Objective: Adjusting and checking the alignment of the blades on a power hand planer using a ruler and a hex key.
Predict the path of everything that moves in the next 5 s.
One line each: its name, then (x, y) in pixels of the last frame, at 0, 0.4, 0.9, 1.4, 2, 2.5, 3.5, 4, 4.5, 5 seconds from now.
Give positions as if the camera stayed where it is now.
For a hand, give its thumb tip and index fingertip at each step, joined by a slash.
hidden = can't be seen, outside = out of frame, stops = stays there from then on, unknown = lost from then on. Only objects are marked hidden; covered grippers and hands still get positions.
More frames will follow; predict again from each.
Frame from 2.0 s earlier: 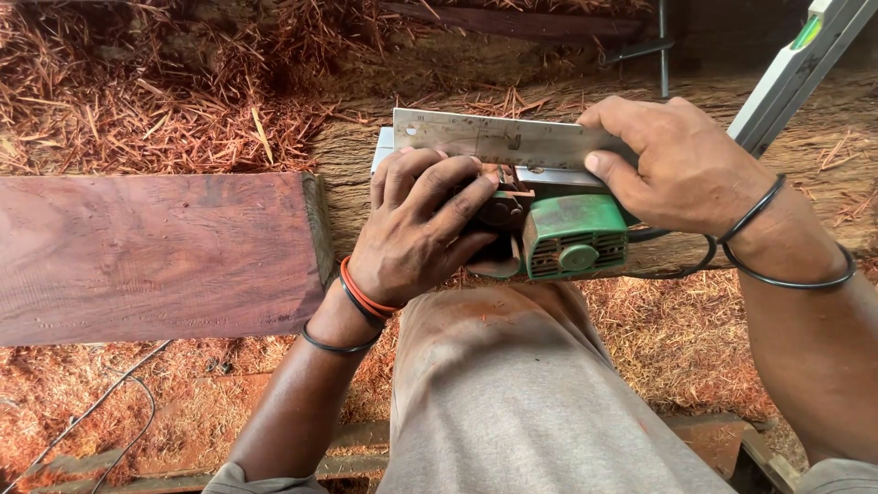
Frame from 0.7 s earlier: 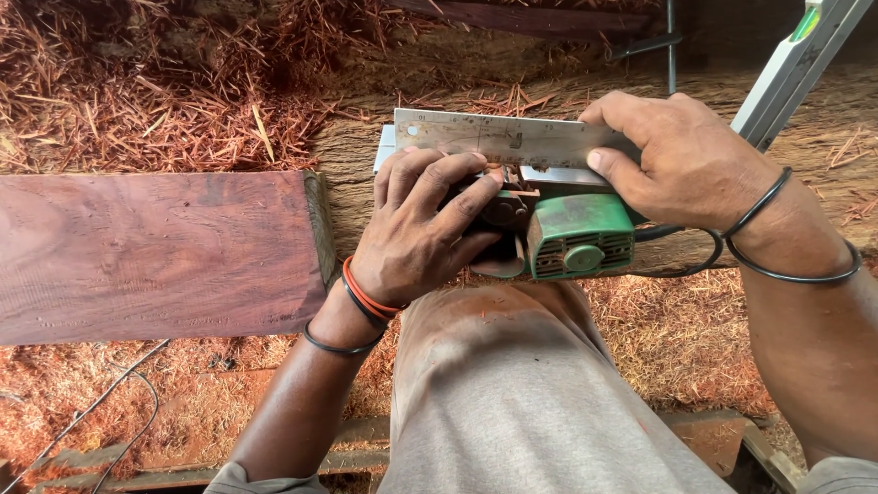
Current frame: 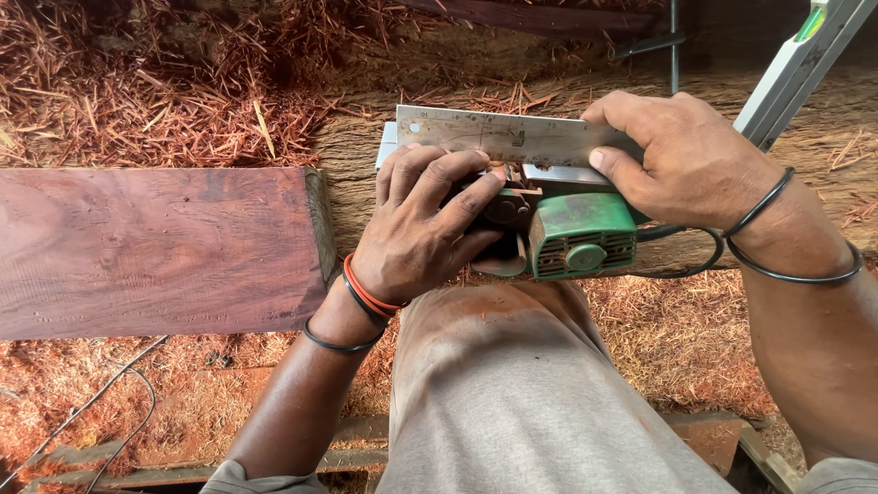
green electric hand planer: (534, 209) (534, 208) (534, 208) (537, 208) (562, 208) (563, 190) (542, 160) (534, 155) stops
steel try square ruler with spirit level: (573, 143) (573, 142) (573, 142) (581, 141) (725, 173) (745, 163) stops
metal T-handle hex wrench: (668, 41) (668, 41) (668, 41) (668, 41) (668, 41) (668, 41) (551, 78) (536, 87) stops
left hand: (497, 234)/(499, 174) (496, 235)/(502, 173) (495, 236)/(502, 173) (498, 234)/(503, 172) (500, 248)/(505, 191) (508, 234)/(538, 167) (491, 200)/(514, 157) (486, 202)/(508, 154) stops
right hand: (595, 156)/(589, 122) (594, 156)/(588, 125) (594, 156)/(585, 127) (595, 157)/(589, 125) (721, 190)/(718, 165) (717, 70)/(676, 47) (587, 102)/(560, 91) (564, 111)/(544, 101) (553, 108)/(540, 105) (541, 99)/(539, 109)

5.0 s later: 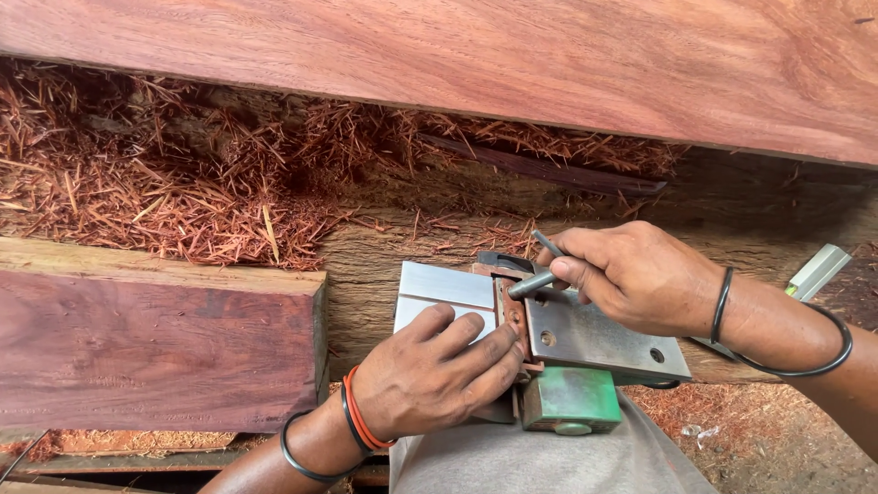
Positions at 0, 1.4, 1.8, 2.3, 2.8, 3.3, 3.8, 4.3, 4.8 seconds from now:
metal T-handle hex wrench: (550, 276) (549, 276) (551, 278) (559, 277) (568, 263) (559, 330) stops
left hand: (489, 385)/(514, 347) (490, 381)/(513, 346) (492, 379)/(515, 346) (489, 382)/(517, 345) (488, 377)/(509, 344) (485, 377)/(497, 352) stops
right hand: (552, 268)/(545, 261) (538, 258)/(556, 257) (541, 262)/(556, 267) (544, 246)/(549, 276) (556, 259)/(569, 259) (597, 334)/(552, 313) (591, 335)/(545, 315) (569, 336)/(541, 306) (562, 332)/(548, 303)

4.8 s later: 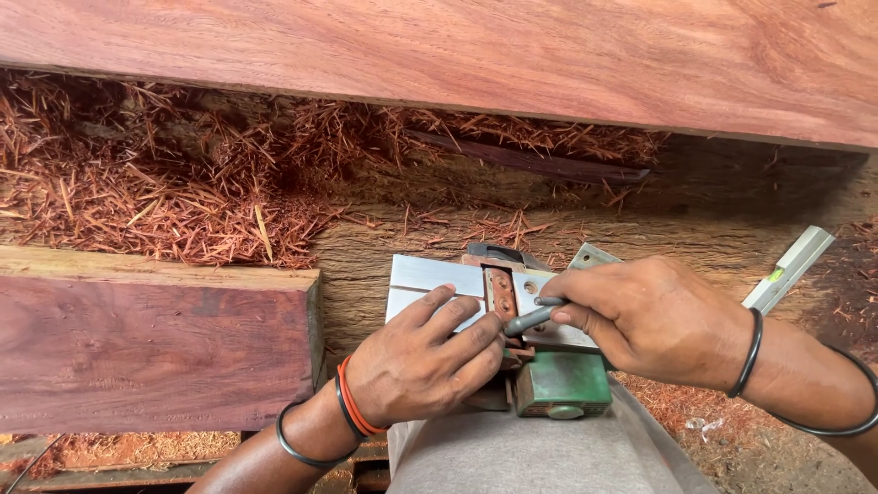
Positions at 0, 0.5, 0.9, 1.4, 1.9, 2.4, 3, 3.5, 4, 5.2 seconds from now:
green electric hand planer: (527, 338) (530, 348) (548, 353) (539, 361) (536, 343) (533, 333) (533, 335) (531, 336) (531, 337) (523, 339)
steel try square ruler with spirit level: (665, 299) (665, 299) (667, 284) (743, 303) (582, 264) (566, 257) (561, 256) (558, 254) (559, 257) (551, 254)
metal T-handle hex wrench: (546, 314) (644, 206) (654, 170) stops
left hand: (482, 366)/(490, 342) (483, 373)/(511, 341) (499, 369)/(523, 345) (487, 381)/(507, 343) (484, 366)/(502, 332) (482, 362)/(497, 323) stops
right hand: (554, 321)/(540, 294) (654, 215)/(655, 188) (659, 297)/(689, 267) (707, 308)/(724, 276) (585, 260)/(572, 222) (577, 259)/(558, 219) (570, 257)/(555, 215) (569, 257)/(557, 215) stops

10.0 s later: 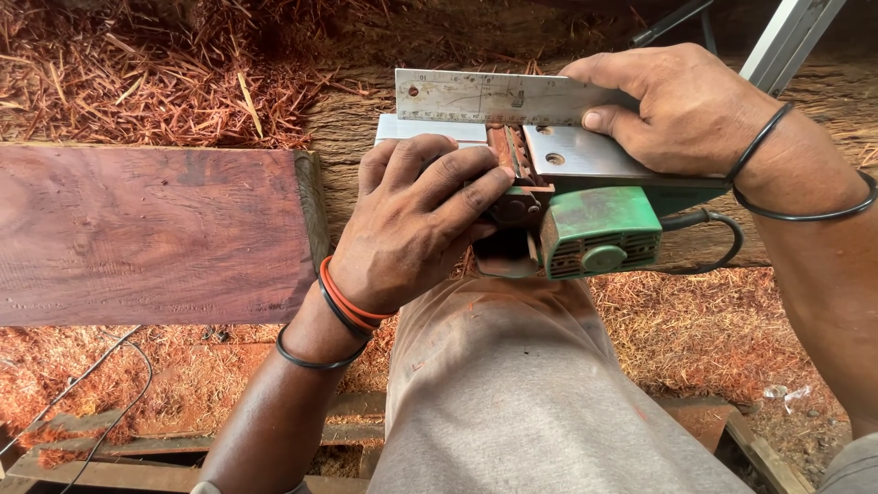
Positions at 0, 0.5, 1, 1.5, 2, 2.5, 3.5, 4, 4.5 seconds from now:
steel try square ruler with spirit level: (572, 100) (572, 101) (570, 101) (568, 101) (567, 100) (567, 100) (566, 100) (575, 105) (578, 133)
right hand: (589, 115)/(558, 80) (591, 115)/(560, 78) (589, 115)/(561, 77) (588, 115)/(561, 77) (585, 116)/(559, 77) (585, 114)/(555, 78) (583, 115)/(557, 79) (593, 120)/(565, 79) (596, 149)/(566, 105)

